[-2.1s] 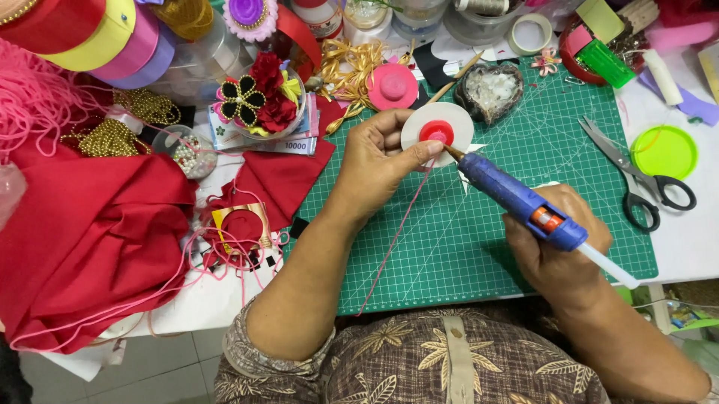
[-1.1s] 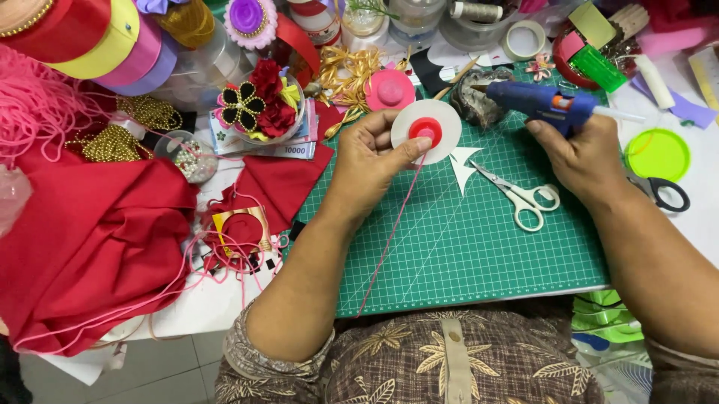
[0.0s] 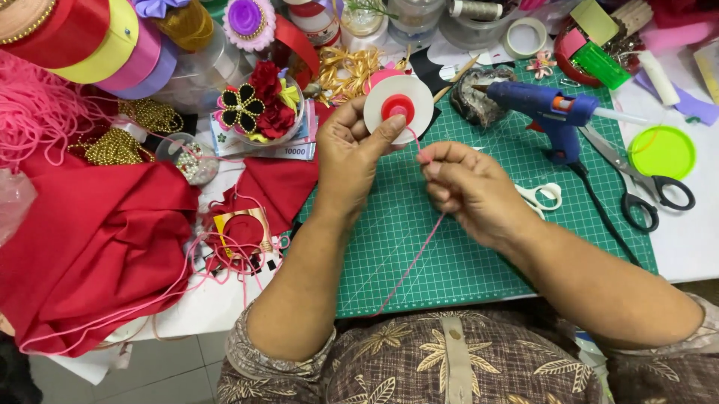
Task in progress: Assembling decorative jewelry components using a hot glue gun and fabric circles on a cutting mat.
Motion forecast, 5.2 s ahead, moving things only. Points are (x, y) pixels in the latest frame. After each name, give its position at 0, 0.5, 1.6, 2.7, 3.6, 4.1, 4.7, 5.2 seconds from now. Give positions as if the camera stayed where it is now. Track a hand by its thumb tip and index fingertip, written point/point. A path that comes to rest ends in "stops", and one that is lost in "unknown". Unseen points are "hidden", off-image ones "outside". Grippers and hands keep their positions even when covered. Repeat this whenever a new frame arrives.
white disc with red cap: (398, 109) (402, 132) (417, 172) (434, 126) (438, 127) (435, 130) (430, 135) (431, 135)
pink cord: (434, 230) (461, 225) (450, 232) (447, 227) (445, 227) stops
left hand: (405, 115)/(391, 99) (409, 139)/(401, 113) (419, 187)/(420, 137) (438, 145)/(413, 92) (422, 144)/(421, 91) (430, 144)/(418, 95) (424, 141)/(415, 102) (426, 140)/(415, 100)
right hand: (426, 170)/(419, 158) (443, 144)/(446, 140) (435, 158)/(440, 147) (455, 126)/(467, 128) (447, 138)/(459, 139) (444, 142)/(456, 142) (439, 148)/(449, 147) (439, 148)/(449, 147)

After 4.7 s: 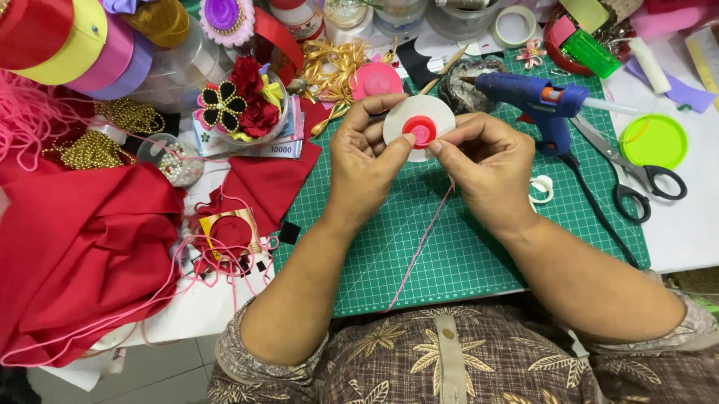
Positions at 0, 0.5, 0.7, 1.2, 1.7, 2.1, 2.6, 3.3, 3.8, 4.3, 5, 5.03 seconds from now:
white disc with red cap: (419, 129) (420, 129) (421, 126) (411, 131) (419, 135) (416, 126) (408, 146) (425, 128) (423, 132) (417, 134) (424, 130) (424, 130)
left hand: (413, 136)/(403, 95) (415, 134)/(403, 93) (424, 139)/(404, 91) (417, 142)/(407, 89) (422, 153)/(411, 78) (427, 139)/(373, 72) (417, 155)/(397, 66) (433, 141)/(380, 72) (433, 144)/(376, 74) (427, 144)/(374, 70) (423, 146)/(381, 64) (420, 146)/(381, 64)
right hand: (429, 143)/(439, 141) (428, 142)/(439, 141) (430, 141)/(441, 139) (431, 133)/(439, 129) (430, 137)/(440, 136) (429, 136)/(439, 136) (427, 141)/(433, 143) (447, 127)/(454, 130) (442, 129)/(451, 133) (432, 136)/(443, 140) (442, 130)/(451, 133) (442, 130)/(451, 132)

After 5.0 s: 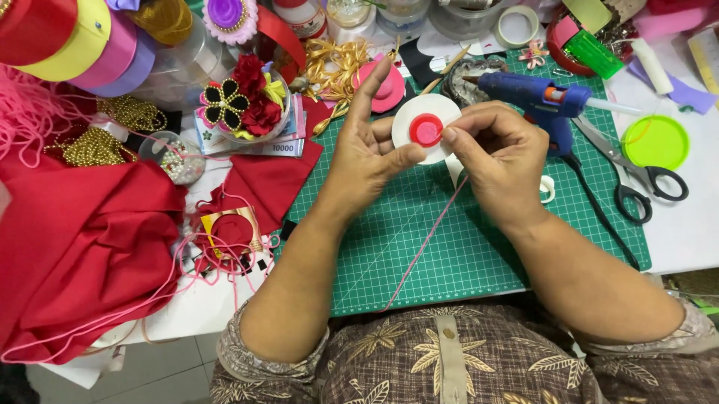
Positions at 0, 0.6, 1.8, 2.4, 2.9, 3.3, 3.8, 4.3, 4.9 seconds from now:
white disc with red cap: (426, 129) (424, 128) (409, 142) (406, 145) (410, 151) (415, 150) (416, 142) (412, 133) (420, 143)
pink cord: (436, 227) (435, 227) (437, 229) (436, 230) (433, 230) (436, 230) (427, 228) (381, 233) (383, 240)
left hand: (423, 145)/(383, 63) (313, 90)/(337, 112) (423, 166)/(388, 77) (419, 165)/(387, 74) (424, 169)/(394, 72) (417, 175)/(397, 72) (422, 156)/(405, 85) (415, 147)/(391, 78) (426, 159)/(402, 81)
right hand: (444, 129)/(454, 131) (441, 128)/(450, 130) (426, 153)/(428, 149) (425, 158)/(427, 153) (434, 156)/(432, 154) (442, 151)/(439, 144) (449, 137)/(448, 136) (442, 152)/(441, 146) (449, 148)/(451, 148)

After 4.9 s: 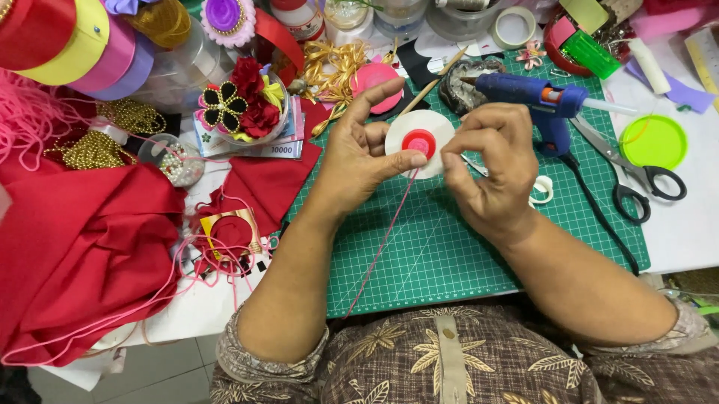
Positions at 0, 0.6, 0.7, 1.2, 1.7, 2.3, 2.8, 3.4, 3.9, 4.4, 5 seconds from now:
white disc with red cap: (419, 144) (422, 148) (422, 147) (425, 152) (412, 120) (409, 128) (408, 145) (423, 128) (418, 132) (415, 136) (422, 126)
pink cord: (383, 240) (383, 243) (385, 242) (385, 244) (382, 230) (435, 226) stops
left hand: (425, 159)/(401, 82) (434, 164)/(404, 79) (434, 164)/(405, 79) (437, 170)/(409, 80) (417, 133)/(376, 70) (421, 137)/(401, 94) (422, 159)/(408, 106) (430, 144)/(405, 80) (427, 145)/(391, 74) (426, 143)/(383, 69) (424, 136)/(375, 64)
right hand: (447, 148)/(450, 149) (437, 135)/(443, 136) (437, 135)/(443, 136) (450, 128)/(451, 118) (403, 192)/(401, 133) (427, 151)/(437, 116) (429, 148)/(434, 114) (436, 132)/(438, 129) (433, 138)/(436, 143) (429, 143)/(429, 142) (437, 135)/(448, 135)

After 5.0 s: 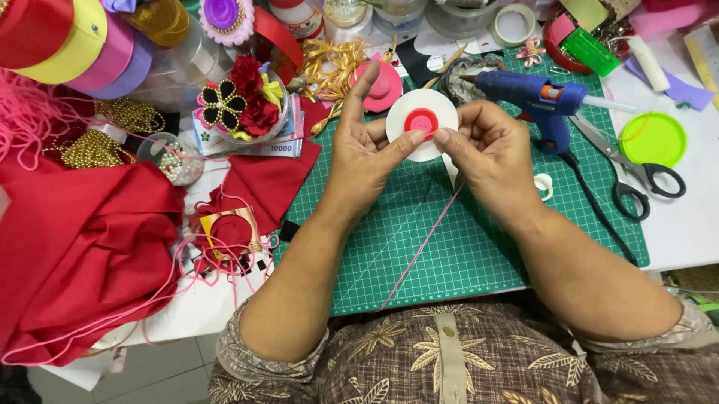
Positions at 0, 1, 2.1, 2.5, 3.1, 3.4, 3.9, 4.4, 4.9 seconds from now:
blue hot glue gun: (531, 95) (548, 96) (520, 173) (523, 168) (516, 174) (523, 169) (526, 164) stops
pink cord: (435, 226) (391, 226) stops
left hand: (424, 135)/(374, 63) (414, 132)/(346, 57) (427, 136)/(359, 58) (427, 136)/(361, 59) (428, 137)/(362, 60) stops
right hand: (436, 133)/(447, 133) (535, 121)/(533, 114) (511, 192)/(526, 178) (514, 185)/(529, 177) (508, 189)/(523, 180) (513, 187)/(532, 176) (518, 182)/(538, 179) stops

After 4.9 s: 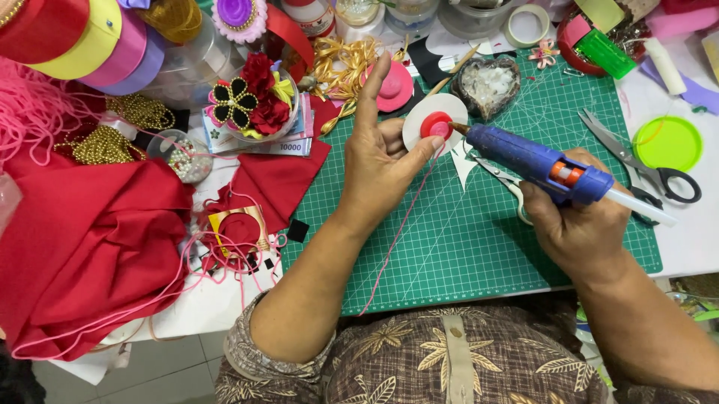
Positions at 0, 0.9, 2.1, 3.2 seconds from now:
blue hot glue gun: (539, 165) (536, 168) (559, 90) (559, 90)
white disc with red cap: (435, 127) (433, 123) (416, 109) (418, 135)
pink cord: (399, 231) (398, 230) (391, 222) (457, 227)
left hand: (445, 138)/(382, 59) (441, 136)/(375, 56) (421, 121)/(349, 56) (425, 148)/(414, 97)
right hand: (529, 182)/(550, 181) (526, 186)/(546, 182) (569, 159)/(626, 134) (448, 150)/(457, 134)

